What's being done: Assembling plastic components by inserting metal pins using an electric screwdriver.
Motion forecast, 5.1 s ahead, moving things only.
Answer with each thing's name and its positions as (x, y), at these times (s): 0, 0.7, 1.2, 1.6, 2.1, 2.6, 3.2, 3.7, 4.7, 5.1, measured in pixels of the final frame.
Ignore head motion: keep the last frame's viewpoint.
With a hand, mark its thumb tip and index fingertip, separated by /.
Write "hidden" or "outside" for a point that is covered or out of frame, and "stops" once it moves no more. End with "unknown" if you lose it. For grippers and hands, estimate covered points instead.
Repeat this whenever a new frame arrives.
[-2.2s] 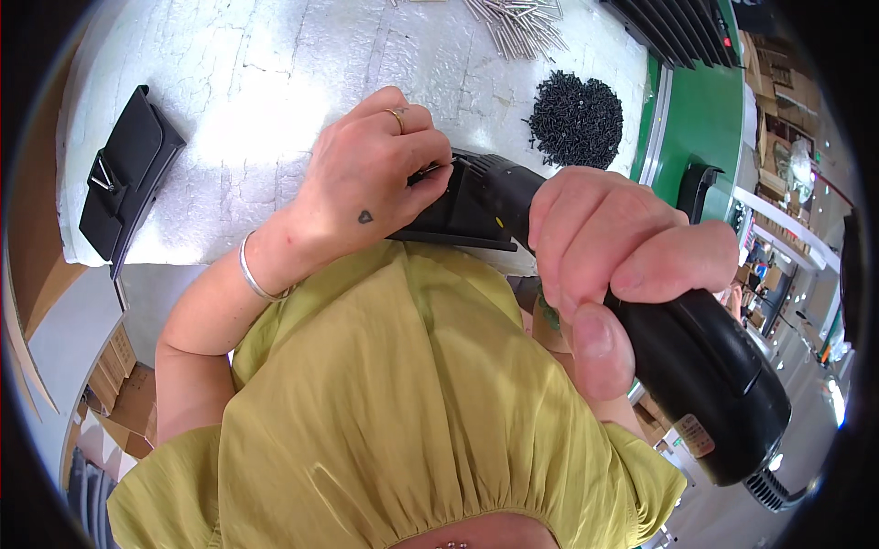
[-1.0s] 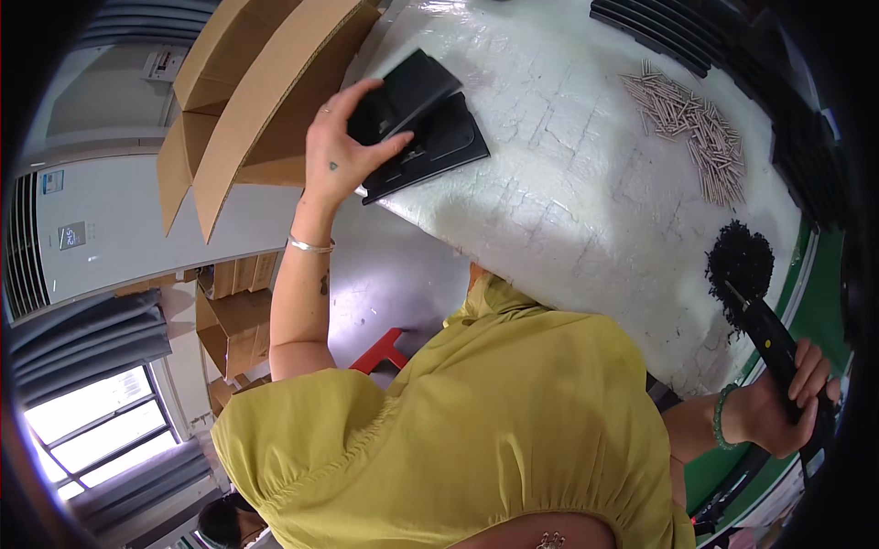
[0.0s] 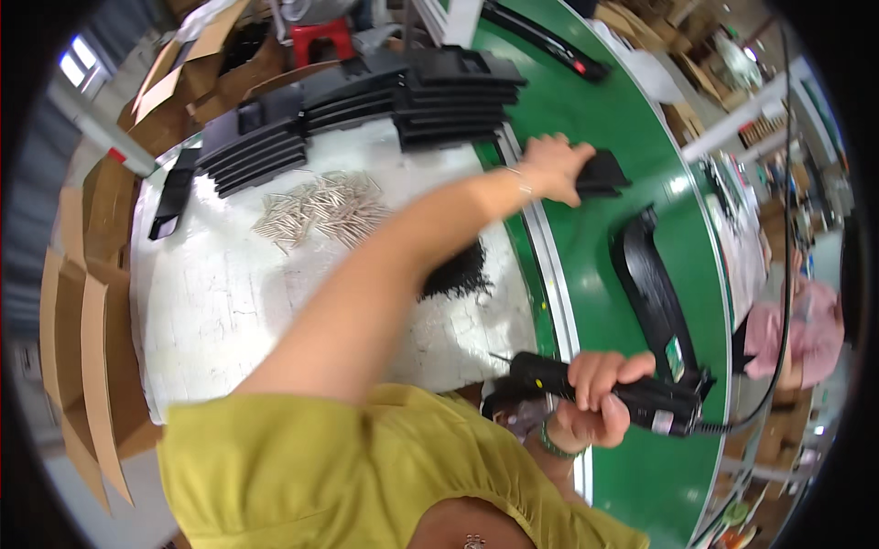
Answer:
black electric screwdriver: (604, 391) (579, 299) (555, 307) (548, 307) (552, 323) (565, 348) (488, 272) (474, 245) (462, 324) (435, 350)
black plastic panel: (593, 167) (579, 200) stops
black plastic panel: (599, 178) (582, 208) (582, 208) (582, 208) (582, 208) (582, 208) (582, 208) (582, 208) hidden hidden
black plastic panel: (174, 192) (181, 180) (180, 197) (264, 311) (288, 305) (327, 309) (338, 355) stops
narrow black plastic piece: hidden hidden hidden (272, 274) (241, 338) hidden hidden hidden hidden hidden
left hand: (569, 205)/(581, 153) (188, 157)/(164, 155) (195, 201)/(173, 196) (261, 329)/(252, 285) (248, 351)/(254, 324) (297, 326)/(325, 267) (275, 517)/(218, 486) outside (385, 292)/(381, 283) (385, 305)/(382, 291)
right hand: (611, 399)/(628, 369) (592, 292)/(600, 269) (564, 293)/(575, 267) (571, 300)/(578, 262) (582, 321)/(589, 280) (593, 349)/(604, 308) (471, 271)/(474, 230) (445, 238)/(448, 208) (519, 368)/(532, 302) (466, 408)/(491, 348)

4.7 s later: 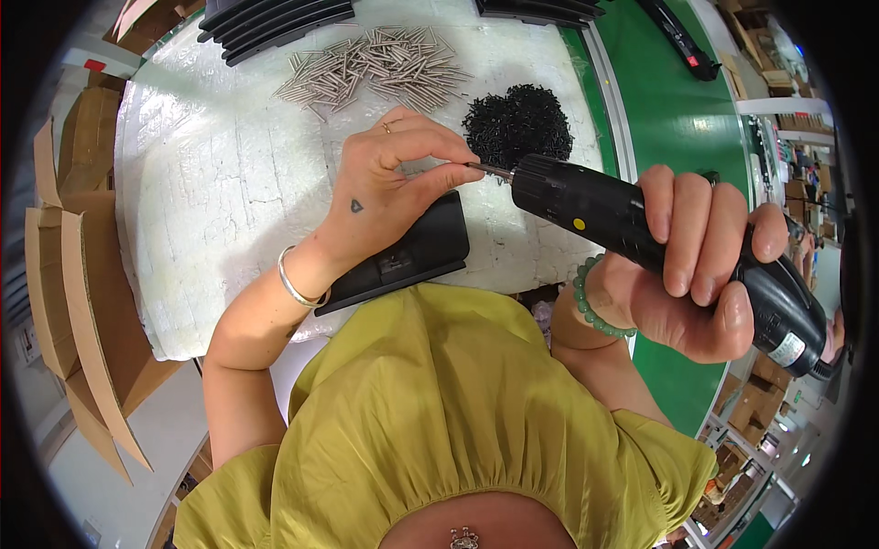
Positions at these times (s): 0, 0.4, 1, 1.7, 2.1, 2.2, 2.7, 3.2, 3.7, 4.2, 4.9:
black electric screwdriver: (666, 247) (646, 280) (598, 245) (457, 263) (432, 265) (428, 261) (372, 264) (409, 278) (558, 25) (598, 138) (574, 241)
silver metal pin: hidden hidden (326, 136) (357, 234) (353, 233) (353, 233) (357, 235) (369, 251) stops
left hand: (470, 176)/(468, 164) (470, 193)/(472, 175) (323, 144)/(326, 134) (360, 246)/(359, 237) (361, 243)/(358, 240) (362, 244)/(358, 241) (375, 252)/(369, 248) (384, 263)/(373, 254) (405, 292)/(400, 222) (428, 155)/(420, 125) (439, 190)/(439, 171)
right hand: (733, 317)/(773, 254) (689, 364)/(745, 299) (647, 289)/(679, 217) (467, 294)/(463, 222) (451, 297)/(433, 226) (446, 292)/(427, 222) (365, 305)/(376, 245) (361, 299)/(368, 255) (527, 6)/outside (692, 163)/(699, 63) (643, 337)/(692, 264)

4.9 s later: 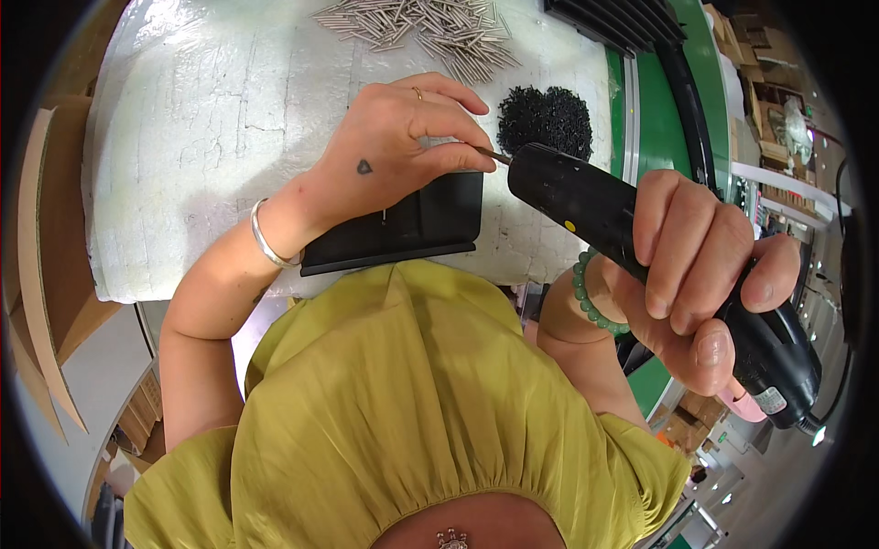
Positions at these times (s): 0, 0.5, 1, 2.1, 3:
black electric screwdriver: (666, 261) (677, 251) (630, 259) (582, 256) (525, 269)
silver metal pin: hidden (464, 146) (403, 166) (403, 185) (406, 188)
left hand: (478, 166)/(485, 147) (459, 138)/(458, 132) (382, 173)/(393, 151) (384, 196)/(392, 186) (390, 201)/(395, 192)
right hand: (700, 350)/(758, 304) (706, 296)/(746, 248) (652, 312)/(711, 265) (574, 293)/(617, 222) (454, 308)/(504, 258)

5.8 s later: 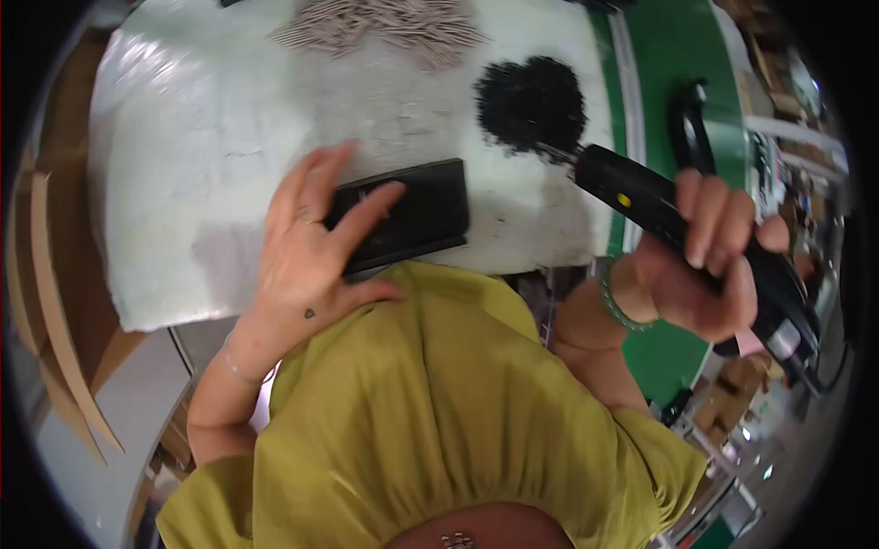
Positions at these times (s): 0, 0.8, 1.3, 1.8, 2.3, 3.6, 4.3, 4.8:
black electric screwdriver: (694, 236) (707, 232) (725, 270) (717, 273) (688, 280) (536, 248) (484, 236) (495, 257)
black plastic panel: (391, 217) (411, 210) (409, 227) (409, 227) (409, 227) (406, 217) (411, 219) (380, 222)
left hand: (383, 265)/(389, 197) (400, 263)/(429, 169) (549, 183)/(574, 158) (531, 189)/(522, 162) (515, 183)/(506, 154) (368, 194)/(371, 182) (376, 203)/(378, 190) (374, 212)/(374, 205)
right hand: (738, 274)/(778, 231) (710, 211)/(730, 192) (757, 303)/(786, 268) (767, 338)/(799, 302) (718, 349)/(763, 304) (528, 292)/(578, 206) (446, 286)/(488, 200) (365, 264)/(386, 174)

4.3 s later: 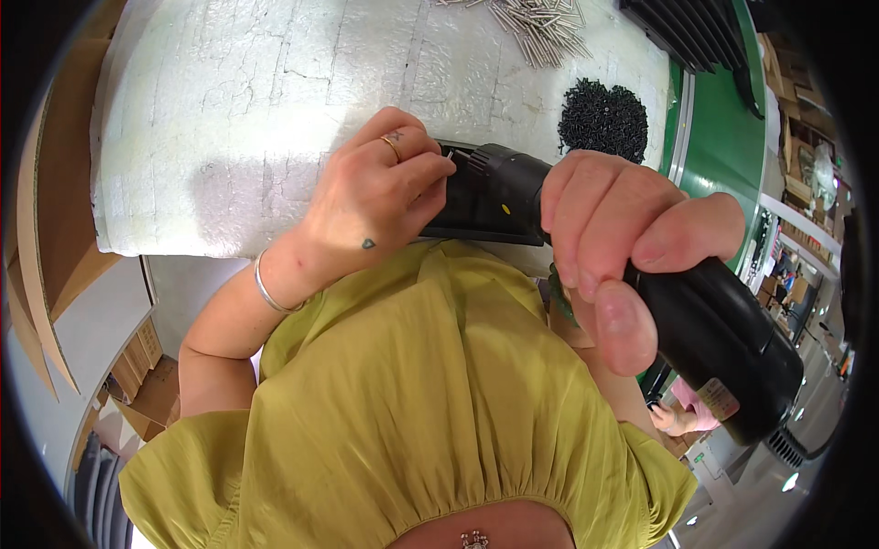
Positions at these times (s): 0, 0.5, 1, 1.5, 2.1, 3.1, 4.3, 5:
black electric screwdriver: (652, 274) (655, 293) (718, 288) (725, 317) (724, 337) (714, 323) (676, 295) (633, 305)
black plastic panel: (464, 203) (432, 198) (479, 198) (481, 214) (481, 214) (481, 214) (471, 205) (450, 195)
left hand: (434, 178)/(446, 166) (430, 186)/(435, 180) (446, 238)/(484, 169) (580, 209)/(611, 178) (587, 194)/(602, 185) (492, 37)/(497, 34) (468, 166)/(477, 163) (457, 184)/(450, 173)
right hand: (596, 303)/(668, 250) (523, 264)/(603, 193) (721, 273)/(741, 256) (742, 340)/(769, 318) (734, 395)/(767, 376) (715, 359)/(759, 338) (651, 317)/(704, 284) (561, 288)/(574, 250)

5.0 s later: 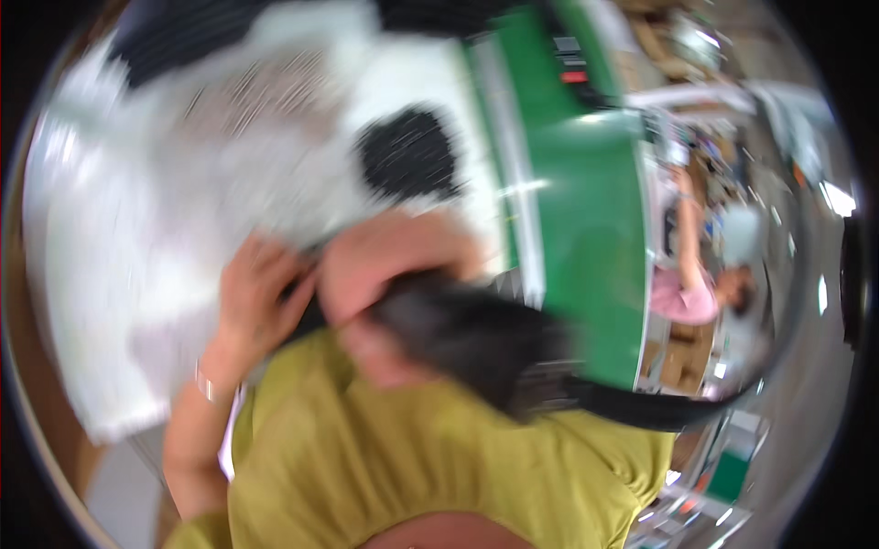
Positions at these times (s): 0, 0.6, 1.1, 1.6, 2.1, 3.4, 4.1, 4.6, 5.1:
black electric screwdriver: (446, 323) (627, 261) (590, 250) (610, 230) (612, 260) (610, 252) (616, 263) (579, 287) (562, 272)
black plastic panel: (309, 288) (330, 279) (280, 262) (132, 252) (108, 277) stops
black plastic panel: hidden hidden hidden hidden outside (315, 294) stops
silver metal pin: hidden hidden (288, 249) (127, 255) (92, 272) stops
left hand: (312, 276)/(301, 270) (316, 330)/(299, 249) (260, 220)/(251, 221) (148, 292)/(109, 233) (199, 7)/outside (427, 202)/(442, 186) (435, 195)/(437, 186) (391, 218)/(407, 198) (274, 142)/(274, 133)
right hand: (358, 347)/(358, 309) (587, 264)/(575, 197) (641, 260)/(665, 212) (630, 234)/(644, 198) (624, 261)/(640, 225) (616, 257)/(642, 214) (653, 298)/(690, 249) (589, 330)/(638, 282) (590, 307)/(626, 258)

